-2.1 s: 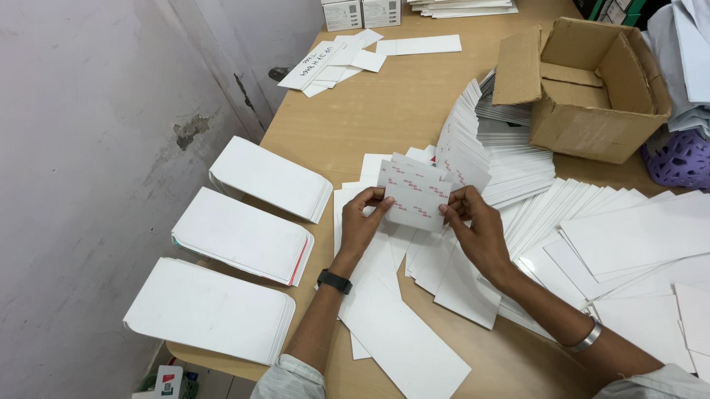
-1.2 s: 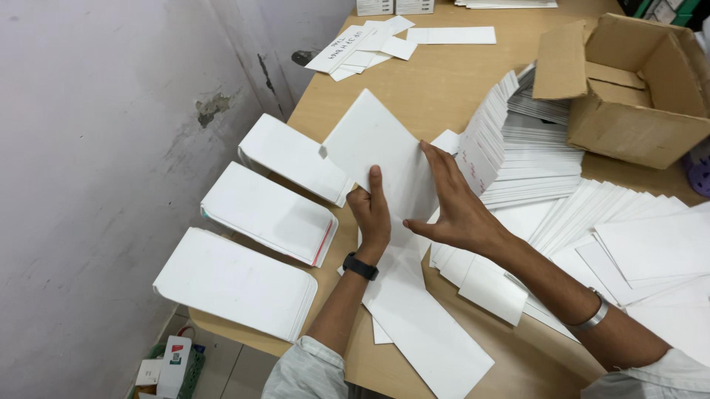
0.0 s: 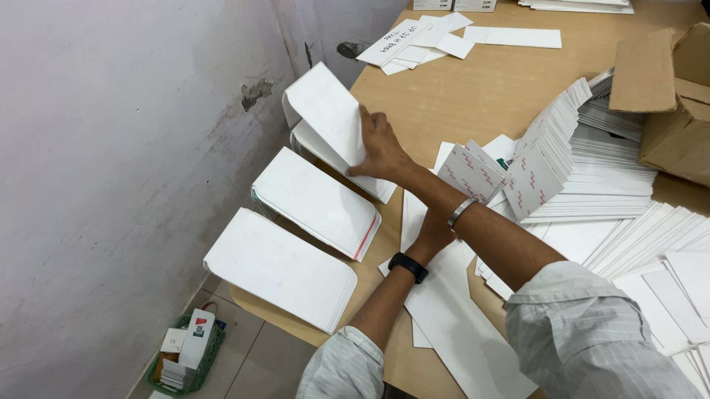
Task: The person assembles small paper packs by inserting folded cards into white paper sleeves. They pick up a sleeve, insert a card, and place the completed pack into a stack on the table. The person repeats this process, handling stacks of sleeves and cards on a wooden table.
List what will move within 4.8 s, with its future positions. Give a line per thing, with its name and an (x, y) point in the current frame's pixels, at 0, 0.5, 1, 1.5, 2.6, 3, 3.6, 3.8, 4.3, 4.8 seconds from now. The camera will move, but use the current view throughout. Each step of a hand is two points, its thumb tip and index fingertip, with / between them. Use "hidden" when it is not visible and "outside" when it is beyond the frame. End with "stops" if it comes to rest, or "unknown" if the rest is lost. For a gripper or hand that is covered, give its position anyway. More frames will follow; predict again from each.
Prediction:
folded white card pack with red-printed flap: (330, 114) (339, 138) (336, 143) (342, 141) (346, 151) stops
folded white card pack with red-printed flap: (466, 175) (466, 175) (466, 175) (463, 176) (504, 218) (500, 198) (407, 191) (301, 221) (268, 249) (279, 265)
folded white card pack with red-printed flap: (486, 161) (486, 161) (486, 161) (486, 161) (486, 161) (486, 161) (486, 161) (486, 161) (486, 161) (473, 175)
left hand: (472, 205)/(466, 205) (471, 200)/(470, 213) (473, 194)/(476, 215) (486, 212)/(438, 160) (485, 206)/(471, 221) (433, 166)/(466, 173) (436, 181)/(462, 180) (466, 189)/(474, 186) (480, 191)/(485, 191) (473, 201)/(469, 190)
right hand: (349, 180)/(367, 109) (359, 191)/(371, 131) (363, 193)/(372, 139) (360, 194)/(378, 143) (512, 263)/(592, 198) (532, 221)/(539, 214) (396, 257)/(448, 174) (301, 284)/(340, 191) (285, 305)/(308, 231) (411, 239)/(438, 191)

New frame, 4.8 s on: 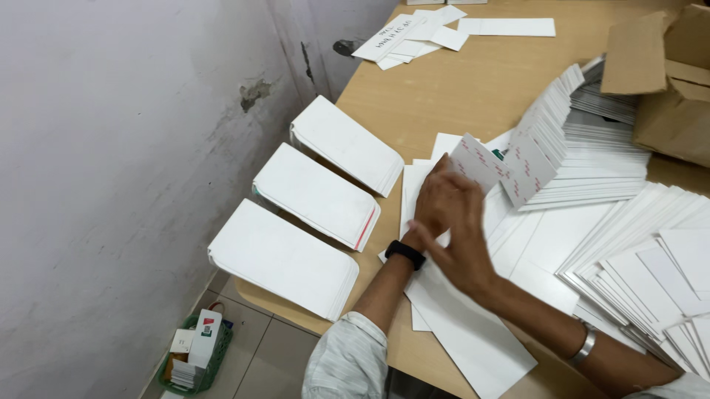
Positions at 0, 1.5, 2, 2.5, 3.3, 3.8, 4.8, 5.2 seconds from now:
folded white card pack with red-printed flap: (477, 164) (469, 135) (463, 93) (351, 83) (351, 136) (355, 143) stops
folded white card pack with red-printed flap: hidden hidden (539, 176) (539, 176) (539, 176) (539, 176) (507, 202) (489, 199)
left hand: (477, 191)/(472, 179) (465, 164)/(468, 170) (430, 160)/(445, 164) (467, 188)/(467, 182) (470, 185)/(470, 185) (476, 195)/(479, 194) (491, 190)/(489, 185) (453, 163)/(458, 168)
right hand: (414, 227)/(439, 179) (455, 205)/(522, 129) (436, 160)/(512, 89) (347, 149)/(389, 76) (385, 200)/(398, 173) (541, 202)/(553, 193) (521, 226)/(529, 235) (517, 238)/(524, 213)

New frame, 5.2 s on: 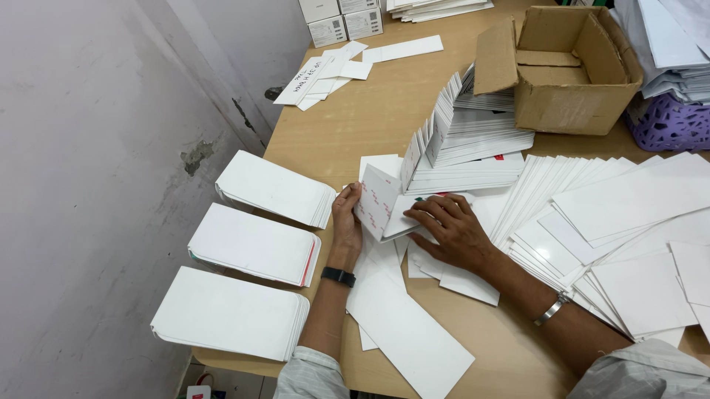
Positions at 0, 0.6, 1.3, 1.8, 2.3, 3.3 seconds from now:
folded white card pack with red-printed flap: (388, 208) (404, 181) (426, 194) (437, 177) (419, 181) (181, 295)
left hand: (356, 186)/(362, 188) (356, 188)/(375, 174) (391, 206)/(394, 197) (369, 199)/(375, 196) (372, 202)/(377, 200) (383, 202)/(389, 199)
right hand: (414, 236)/(409, 213) (431, 196)/(437, 182) (396, 241)/(424, 189) (403, 236)/(448, 187) (401, 242)/(440, 186) (223, 343)/(222, 252)

